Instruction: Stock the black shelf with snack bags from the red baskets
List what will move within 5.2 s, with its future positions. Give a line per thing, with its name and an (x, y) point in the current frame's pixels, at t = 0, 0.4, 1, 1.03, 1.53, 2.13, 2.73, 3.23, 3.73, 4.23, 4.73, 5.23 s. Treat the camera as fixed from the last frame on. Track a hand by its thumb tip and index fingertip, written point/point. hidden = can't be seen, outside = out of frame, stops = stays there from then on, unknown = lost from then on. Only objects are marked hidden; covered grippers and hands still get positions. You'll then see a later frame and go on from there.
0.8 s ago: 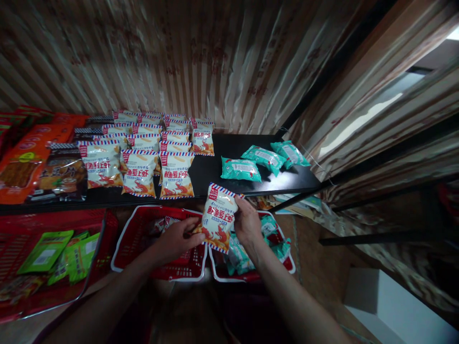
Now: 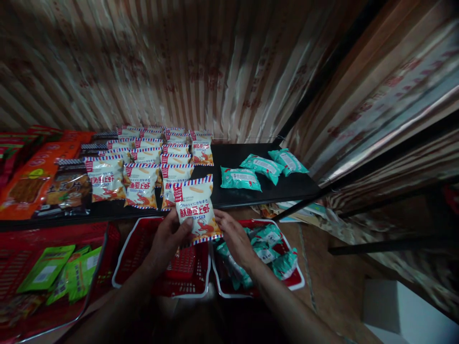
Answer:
white shrimp snack bag with striped edges: (196, 210) (188, 206) (191, 205) (191, 205) (191, 207) (193, 206) (203, 222) (196, 216) (202, 232) (210, 232) (214, 229) (220, 226)
left hand: (193, 219)/(191, 212) (186, 216)/(184, 210) (188, 217)/(186, 211) (189, 216)/(186, 211) (189, 216)/(187, 208) (190, 216)/(187, 210) (194, 224)/(192, 213) (199, 231)/(201, 220) (201, 241)/(200, 222) (209, 244)/(207, 220) (211, 247)/(209, 229) (204, 239)/(206, 228)
right hand: (223, 219)/(213, 213) (211, 226)/(208, 217) (213, 226)/(210, 218) (213, 226)/(210, 217) (215, 227)/(213, 217) (218, 230)/(217, 218) (222, 254)/(214, 244) (201, 259)/(193, 254) (239, 209)/(231, 206) (226, 213)/(222, 214) (231, 210)/(228, 211) (235, 207)/(235, 208)

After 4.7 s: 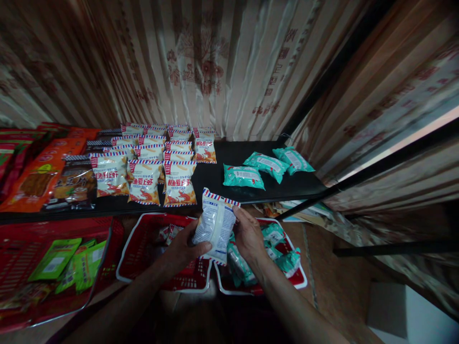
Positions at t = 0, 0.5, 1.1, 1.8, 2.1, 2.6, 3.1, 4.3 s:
white shrimp snack bag with striped edges: (216, 226) (221, 223) (213, 207) (205, 200) (201, 206) (199, 204) (207, 211) (228, 212)
left hand: (212, 244)/(210, 226) (205, 235)/(207, 224) (201, 226)/(202, 210) (195, 218)/(194, 205) (199, 217)/(197, 204) (205, 220)/(200, 206) (193, 218)/(197, 207) (211, 224)/(212, 220)
right hand: (233, 207)/(230, 208) (237, 205)/(237, 206) (233, 211)/(223, 204) (223, 225)/(221, 210) (220, 225)/(219, 208) (222, 233)/(215, 214) (215, 242)/(223, 212) (233, 222)/(227, 214)

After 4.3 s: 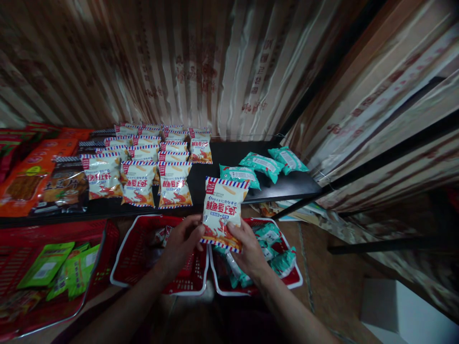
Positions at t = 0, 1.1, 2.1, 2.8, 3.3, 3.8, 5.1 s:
white shrimp snack bag with striped edges: (223, 213) (221, 208) (230, 199) (225, 198) (227, 162) (209, 143) (203, 148)
left hand: (206, 226)/(207, 221) (214, 233)/(210, 238) (214, 218)/(211, 207) (210, 226)/(209, 205) (220, 193)/(213, 171) (209, 161)/(203, 151) (204, 166)/(201, 157)
right hand: (228, 223)/(222, 215) (228, 215)/(225, 209) (236, 209)/(232, 200) (231, 209)/(234, 198) (233, 171)/(237, 162) (215, 151)/(215, 147) (210, 158)/(208, 150)

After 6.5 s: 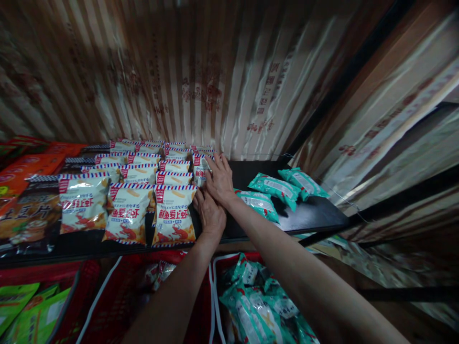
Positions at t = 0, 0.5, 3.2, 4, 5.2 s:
white shrimp snack bag with striped edges: hidden hidden (181, 342) outside outside
left hand: (216, 195)/(206, 185) (219, 195)/(207, 183) (179, 313)/(175, 307) (189, 285)/(183, 303) (166, 274)/(154, 306)
right hand: (208, 172)/(207, 159) (205, 173)/(202, 161) (216, 289)/(211, 271) (222, 298)/(208, 292) outside/(210, 334)

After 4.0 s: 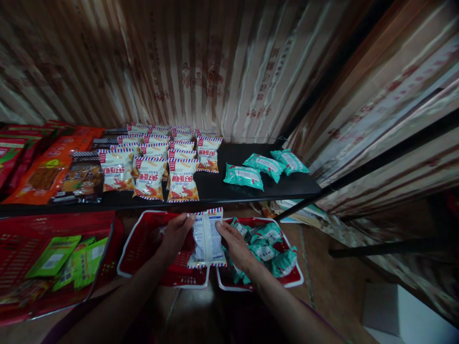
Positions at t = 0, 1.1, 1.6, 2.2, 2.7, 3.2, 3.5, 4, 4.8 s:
white shrimp snack bag with striped edges: (207, 238) (203, 228) (202, 228) (199, 233) (197, 231) (199, 233) (202, 233) stops
left hand: (196, 218)/(192, 229) (183, 206)/(176, 222) (179, 209)/(176, 222) (184, 211)/(183, 220) (181, 211)/(180, 217) (179, 211)/(180, 218) (182, 212)/(181, 219) (188, 211)/(188, 218) (190, 212)/(190, 219)
right hand: (217, 224)/(208, 225) (209, 252)/(208, 244) (208, 254)/(209, 247) (209, 256)/(204, 250) (219, 237)/(211, 238) (225, 238)/(222, 252) (228, 235)/(221, 241) (226, 237)/(224, 246) (227, 237)/(231, 218)

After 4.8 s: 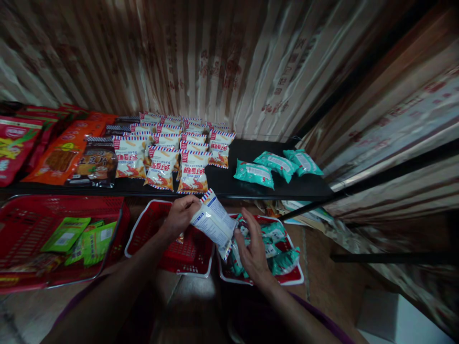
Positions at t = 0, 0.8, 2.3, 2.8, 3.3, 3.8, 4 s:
white shrimp snack bag with striped edges: (214, 224) (239, 231) (218, 237) (217, 236) (218, 235) (217, 234) (213, 240)
left hand: (202, 204)/(201, 211) (209, 215)/(207, 221) (205, 211)/(204, 215) (207, 207)/(202, 216) (211, 212)/(207, 217) (207, 210)/(206, 215) (209, 214)/(208, 219)
right hand: (236, 231)/(240, 214) (248, 229)/(226, 230) (235, 239)/(222, 229) (225, 247)/(218, 230) (226, 242)/(219, 229) (224, 245)/(217, 229) (220, 252)/(213, 235)

